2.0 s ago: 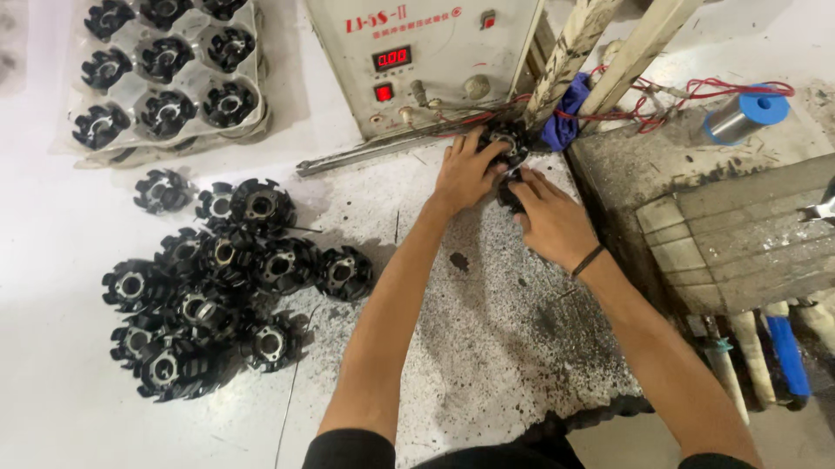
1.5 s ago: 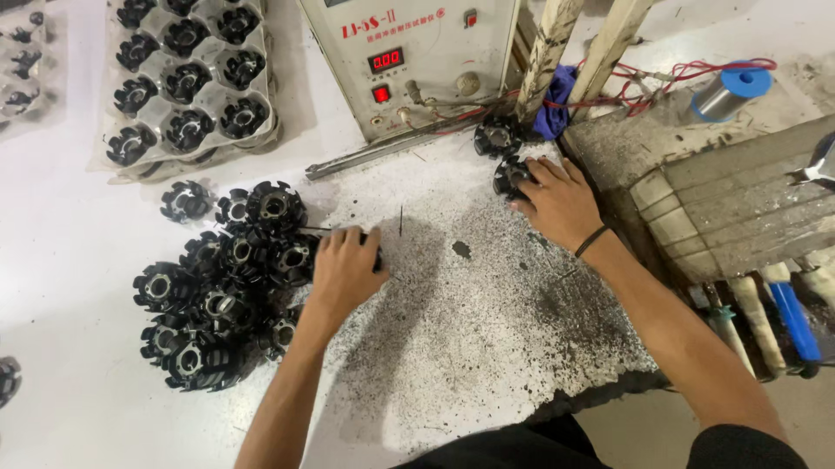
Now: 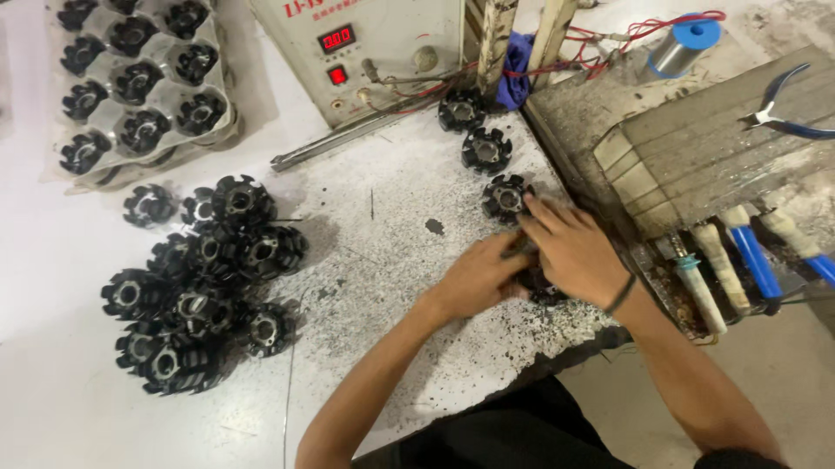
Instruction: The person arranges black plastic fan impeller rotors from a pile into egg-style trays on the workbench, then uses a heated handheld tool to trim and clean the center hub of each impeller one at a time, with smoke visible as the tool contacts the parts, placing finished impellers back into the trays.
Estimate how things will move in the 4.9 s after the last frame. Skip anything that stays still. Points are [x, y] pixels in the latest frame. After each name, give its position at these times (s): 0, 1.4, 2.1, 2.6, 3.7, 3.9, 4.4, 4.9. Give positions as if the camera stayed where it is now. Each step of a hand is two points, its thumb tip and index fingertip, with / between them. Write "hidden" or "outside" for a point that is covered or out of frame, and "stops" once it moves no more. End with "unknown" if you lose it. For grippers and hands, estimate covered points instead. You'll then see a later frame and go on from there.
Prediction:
black plastic rotor: [544, 283] [558, 313] [566, 293] stops
black plastic rotor: hidden [320, 250] [319, 247] [400, 255] [419, 133] [414, 128] stops
black plastic rotor: [243, 201] [243, 201] [243, 201] [243, 201] [243, 201] [243, 201] [308, 209] [458, 231]
left hand: [518, 290]/[527, 261] [553, 326]/[548, 292] [353, 257]/[319, 245] [414, 283]/[390, 230] [432, 155]/[424, 132] [394, 157]/[382, 121] [348, 224]/[319, 214] [440, 209]/[436, 183]
right hand: [535, 253]/[524, 221] [556, 309]/[559, 281] [537, 303]/[553, 278] [419, 283]/[399, 225] [445, 212]/[457, 191] [453, 226]/[453, 192] [444, 201]/[448, 178] [465, 265]/[473, 237]

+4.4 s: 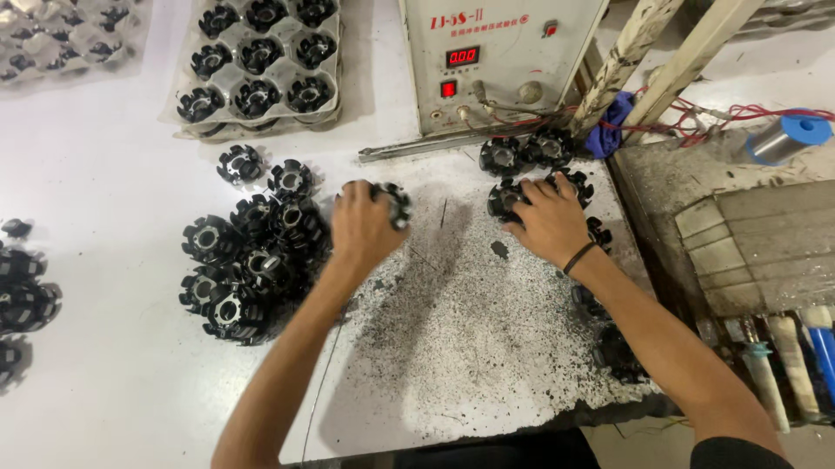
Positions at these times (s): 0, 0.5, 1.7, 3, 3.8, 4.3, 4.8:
black plastic rotor: [388, 206] [524, 261] [517, 241] [526, 243] stops
black plastic rotor: hidden [363, 207] [494, 292] [540, 297] stops
black plastic rotor: hidden hidden [413, 258] [554, 350] stops
black plastic rotor: hidden hidden hidden hidden [435, 271] [441, 198] [457, 166]
black plastic rotor: hidden hidden hidden hidden [271, 261] [458, 258] [469, 215]
left hand: [414, 228]/[389, 213] [506, 237]/[508, 211] [486, 316]/[489, 287] [500, 310]/[500, 274] [324, 268]/[301, 243] [449, 251]/[430, 250] [467, 192]/[464, 170]
right hand: [508, 230]/[516, 209] [517, 297]/[529, 271] [529, 268]/[531, 246] [554, 385]/[562, 358] [441, 298]/[450, 271] [472, 243]/[465, 221] [468, 245]/[478, 226]

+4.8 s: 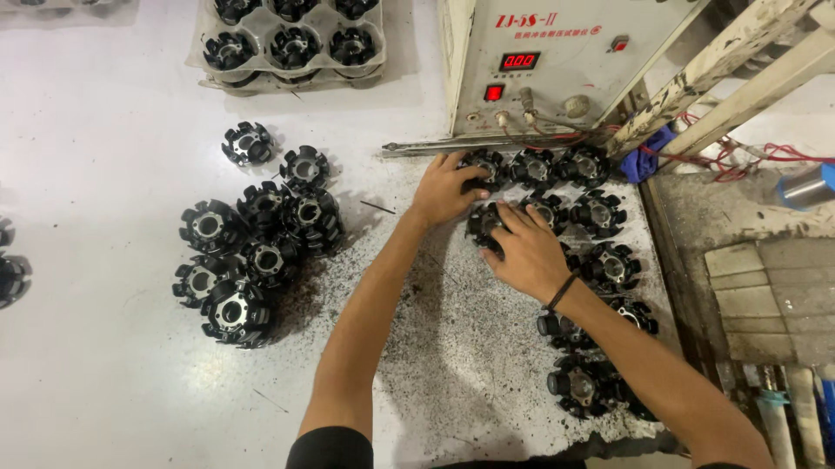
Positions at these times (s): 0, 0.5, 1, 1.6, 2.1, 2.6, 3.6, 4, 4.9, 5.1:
black plastic rotor: hidden [306, 213] [417, 253] [492, 273] stops
black plastic rotor: hidden hidden [369, 236] [386, 246] [500, 349] [504, 330] stops
black plastic rotor: hidden hidden hidden hidden [369, 236] [507, 406] [516, 394] stops
black plastic rotor: hidden hidden hidden hidden hidden hidden hidden hidden [305, 196] [410, 245]
left hand: [486, 198]/[486, 174] [354, 190]/[316, 184] [414, 290]/[419, 259] [402, 277]/[391, 255] [391, 260]/[370, 237] [499, 406]/[502, 380] [499, 226]/[489, 186] [460, 170]/[432, 131] [331, 209]/[315, 203] [413, 266]/[403, 244]
right hand: [484, 254]/[496, 235] [498, 267]/[508, 237] [482, 237]/[494, 219] [485, 285]/[499, 261] [494, 381]/[501, 344] [515, 400]/[509, 365] [525, 207]/[529, 181] [520, 205]/[525, 167] [431, 208]/[425, 178] [419, 204]/[430, 192]

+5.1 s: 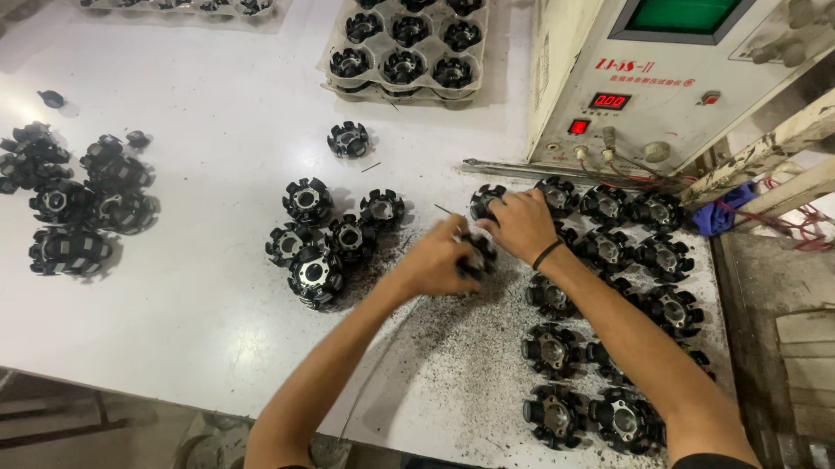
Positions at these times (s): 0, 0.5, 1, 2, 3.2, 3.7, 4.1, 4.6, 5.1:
black plastic rotor: [491, 205] [504, 195] stops
black plastic rotor: [474, 255] [500, 243] [504, 240] stops
black plastic rotor: [381, 208] [381, 208] [382, 212] [496, 286] stops
black plastic rotor: hidden hidden hidden [352, 237] [495, 334] [494, 339] stops
black plastic rotor: hidden hidden hidden hidden [448, 355] [491, 418] [492, 401] stops
black plastic rotor: hidden hidden hidden [315, 273] [315, 273] [315, 273] [315, 273] [492, 341] [423, 233]
left hand: [471, 277]/[465, 255] [499, 221]/[504, 197] [405, 239]/[409, 191] [381, 250]/[350, 235] [451, 387]/[452, 366] [474, 369]/[487, 338] [401, 299]/[379, 268] [349, 282]/[345, 272] [350, 278]/[318, 263]
right hand: [485, 222]/[498, 213] [489, 275]/[509, 260] [490, 268]/[505, 245] [491, 316]/[507, 291] [509, 372]/[501, 345] [481, 454]/[493, 418] [465, 426]/[495, 411] [456, 397]/[471, 359] [423, 233]/[432, 210]

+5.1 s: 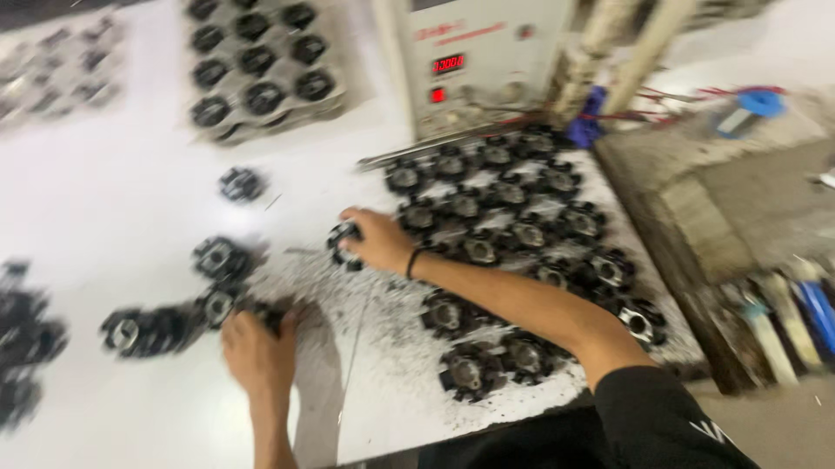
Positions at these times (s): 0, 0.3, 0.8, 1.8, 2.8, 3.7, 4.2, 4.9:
black plastic rotor: [348, 245] [363, 233] [366, 207] [354, 188] stops
black plastic rotor: [265, 320] [249, 319] [375, 286] [371, 232] [366, 227] stops
black plastic rotor: [219, 258] [219, 258] [219, 258] [211, 258] [374, 281] stops
black plastic rotor: hidden hidden hidden hidden [303, 266] [386, 328] stops
black plastic rotor: hidden hidden [261, 325] [261, 325] [261, 325] [353, 375] [404, 389] [403, 391]
black plastic rotor: [219, 305] [219, 305] [219, 305] [219, 305] [219, 305] [219, 305] [219, 305] [319, 264]
left hand: [290, 317]/[251, 317] [278, 335]/[259, 323] [349, 302]/[372, 275] [252, 245]/[219, 249] [328, 279]/[306, 269] [375, 397]/[361, 372] [417, 419]/[406, 377] [284, 262]/[261, 236]
right hand: [343, 245]/[344, 220] [369, 245]/[361, 217] [377, 244]/[379, 226] [390, 257]/[390, 232] [396, 306]/[401, 278] [415, 356]/[405, 327] [417, 354]/[405, 329] [343, 283]/[307, 263]

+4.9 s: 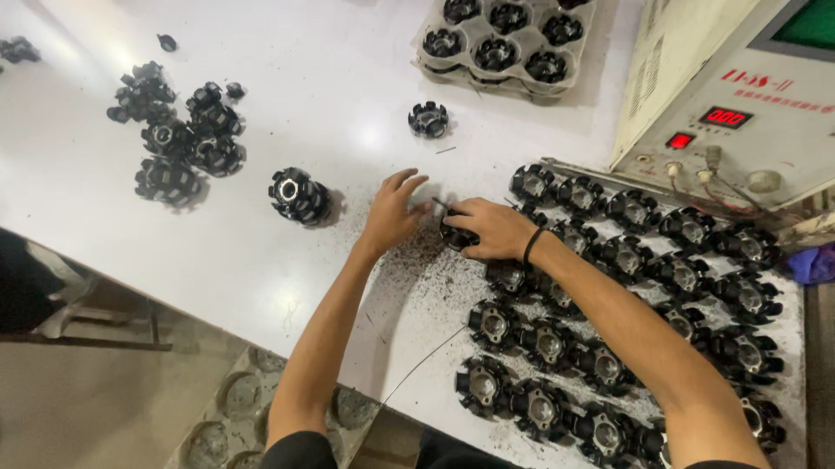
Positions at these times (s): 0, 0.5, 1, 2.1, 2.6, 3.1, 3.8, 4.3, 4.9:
black plastic rotor: [459, 228] [473, 190] [487, 172] stops
black plastic rotor: [428, 120] [426, 137] [442, 192] [476, 208] [473, 209] [473, 209] [473, 209] [473, 209] hidden
black plastic rotor: [290, 190] [290, 190] [290, 190] [371, 221] [455, 258] [460, 249] [460, 249] [460, 250] [460, 259]
black plastic rotor: hidden hidden hidden hidden [345, 215] [445, 289] [453, 289] [446, 301] [439, 306]
black plastic rotor: hidden hidden hidden hidden hidden [344, 231] [427, 357] stops
left hand: [428, 208]/[424, 176] [449, 160]/[430, 131] [441, 172]/[435, 193] [387, 247]/[381, 232] [368, 230]/[344, 225] [391, 257]/[371, 238] [425, 394]/[425, 364] [441, 347]/[437, 318] [518, 210]/[511, 164]
right hand: [468, 256]/[448, 221] [467, 197]/[464, 172] [491, 199]/[495, 179] [481, 236]/[488, 218] [463, 287]/[467, 264] [453, 314]/[453, 287] [454, 325]/[456, 300] [462, 282]/[464, 266] [532, 226]/[541, 190]

